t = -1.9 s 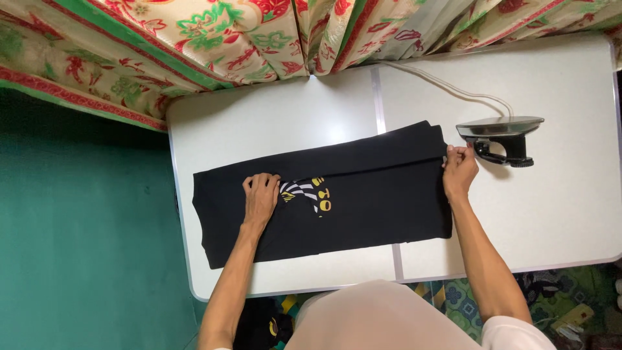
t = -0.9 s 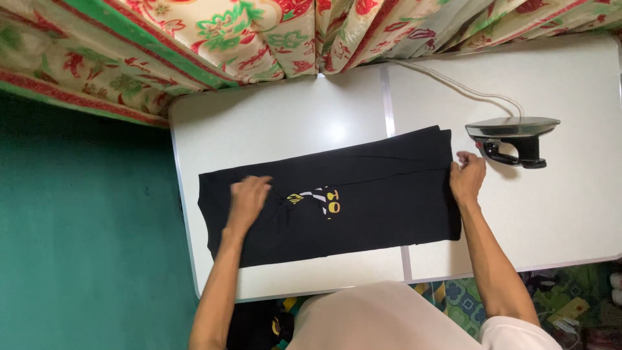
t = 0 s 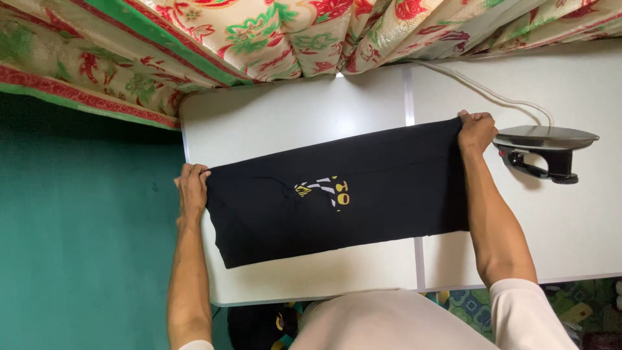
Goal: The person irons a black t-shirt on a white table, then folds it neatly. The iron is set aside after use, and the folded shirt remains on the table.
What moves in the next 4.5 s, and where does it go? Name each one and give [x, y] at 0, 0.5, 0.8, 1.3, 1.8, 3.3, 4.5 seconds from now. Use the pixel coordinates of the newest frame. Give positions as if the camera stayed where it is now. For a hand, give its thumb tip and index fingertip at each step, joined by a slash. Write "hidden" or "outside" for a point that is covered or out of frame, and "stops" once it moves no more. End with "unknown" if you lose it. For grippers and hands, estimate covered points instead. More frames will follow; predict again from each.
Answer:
left hand: [209, 172]/[208, 172] [299, 194]/[293, 182] [294, 190]/[297, 183] [288, 192]/[293, 186] [294, 187]/[292, 181] [205, 164]/[203, 165] [203, 164]/[200, 166]
right hand: [462, 112]/[468, 119] [457, 152]/[462, 153] [450, 159]/[458, 159] [453, 160]/[459, 161] [450, 160]/[458, 160] [447, 114]/[444, 101] [448, 124]/[454, 119]

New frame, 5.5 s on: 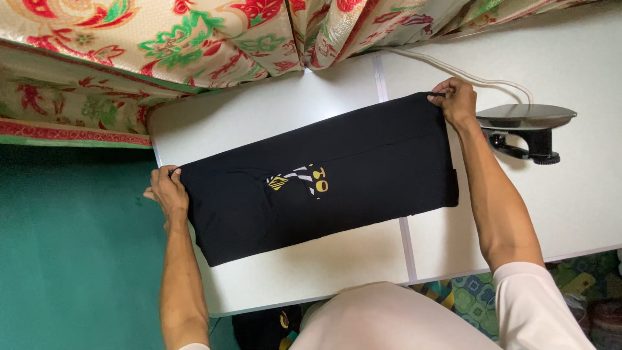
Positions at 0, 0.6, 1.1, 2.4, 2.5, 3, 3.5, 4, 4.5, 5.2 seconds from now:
black t-shirt with yellow and white print: [319, 178] [319, 175] [321, 176] [316, 192] [316, 199] stops
left hand: [178, 169]/[177, 171] [178, 167]/[177, 169] [179, 166]/[177, 167] [226, 235]/[207, 223] [226, 243]/[207, 230] [283, 205]/[280, 193] [264, 205]/[266, 201] [246, 195]/[244, 188] [211, 200]/[208, 195] [197, 202]/[193, 197]
right hand: [431, 100]/[435, 91] [431, 93]/[434, 83] [436, 93]/[438, 87] [406, 200]/[424, 176] [406, 210]/[424, 187] [435, 158]/[444, 167] [447, 166]/[456, 166] [436, 151]/[450, 151] [433, 149]/[440, 142] [429, 135]/[440, 121]

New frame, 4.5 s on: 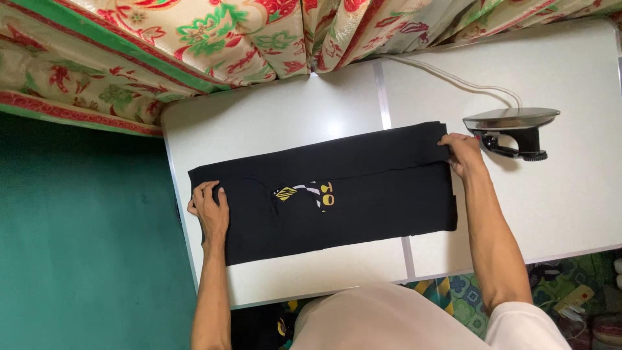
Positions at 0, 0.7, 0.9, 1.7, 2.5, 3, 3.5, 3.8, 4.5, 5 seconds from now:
left hand: [222, 187]/[220, 182] [209, 189]/[205, 184] [207, 188]/[204, 182] [246, 188]/[237, 180] [292, 184]/[295, 178] [288, 184]/[293, 181] [237, 175]/[230, 161] [206, 167]/[203, 162] [183, 170]/[181, 166] [204, 187]/[193, 184]
right hand: [436, 142]/[443, 135] [433, 127]/[443, 114] [435, 120]/[446, 109] [435, 131]/[453, 122] [450, 138]/[456, 136] [446, 149]/[452, 146] [433, 119]/[450, 115] [438, 114]/[446, 111] [435, 117]/[447, 111] [267, 240]/[251, 223]

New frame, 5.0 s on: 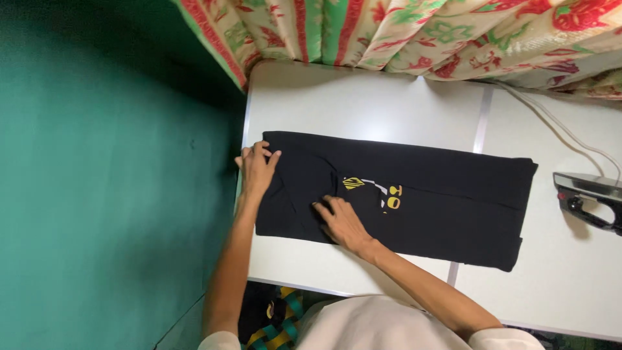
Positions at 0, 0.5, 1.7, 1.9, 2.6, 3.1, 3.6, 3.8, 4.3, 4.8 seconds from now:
left hand: [279, 152]/[269, 146] [285, 205]/[280, 197] [299, 220]/[288, 216] [296, 221]/[288, 216] [285, 161]/[272, 132] [276, 155]/[273, 132] [321, 162]/[326, 144] [322, 166]/[327, 143] [409, 173]/[417, 148] [446, 164]/[459, 149]
right hand: [323, 225]/[316, 203] [334, 200]/[343, 193] [349, 208]/[349, 204] [348, 212]/[347, 206] [342, 153]/[351, 134] [292, 161]/[293, 140] [347, 155]/[353, 134] [400, 157]/[414, 138] [422, 163]/[430, 143] [519, 158]/[517, 152]

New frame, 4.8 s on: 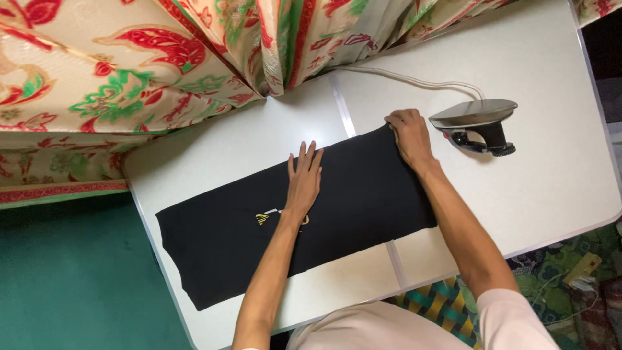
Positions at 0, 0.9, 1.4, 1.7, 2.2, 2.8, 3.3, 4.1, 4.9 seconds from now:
left hand: [319, 168]/[323, 148] [321, 154]/[319, 155] [320, 156]/[313, 148] [319, 156]/[311, 156] [316, 155]/[309, 154] [331, 170]/[325, 146] [319, 180]/[316, 157] [173, 230]/[154, 216] [217, 235]/[201, 216]
right hand: [388, 125]/[384, 119] [393, 132]/[394, 125] [400, 129]/[403, 124] [402, 128]/[406, 126] [403, 126]/[407, 122] [352, 163]/[353, 137] [339, 164]/[339, 138] [361, 151]/[382, 132] [218, 232]/[207, 216]

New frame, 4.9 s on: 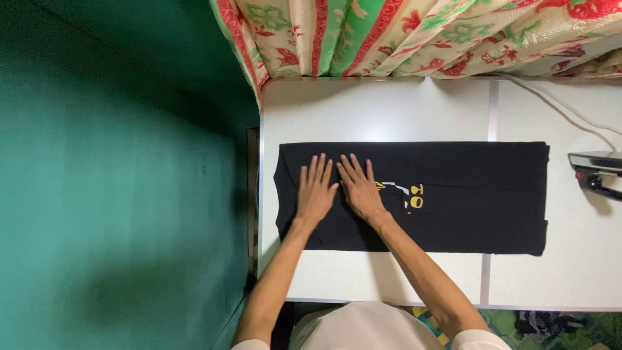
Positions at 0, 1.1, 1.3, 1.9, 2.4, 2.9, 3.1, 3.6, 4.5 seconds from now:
left hand: [337, 184]/[331, 161] [343, 241]/[334, 211] [322, 233]/[313, 237] [315, 235]/[308, 234] [354, 203]/[358, 183] [332, 224]/[319, 202] [358, 207]/[356, 185] [323, 234]/[313, 212] [363, 192]/[362, 171]
right hand: [340, 182]/[337, 163] [358, 191]/[364, 166] [382, 201]/[374, 181] [355, 207]/[359, 182] [357, 209]/[359, 183] [358, 209]/[361, 183] [358, 209]/[361, 183] [355, 207]/[359, 182] [368, 168]/[379, 151]

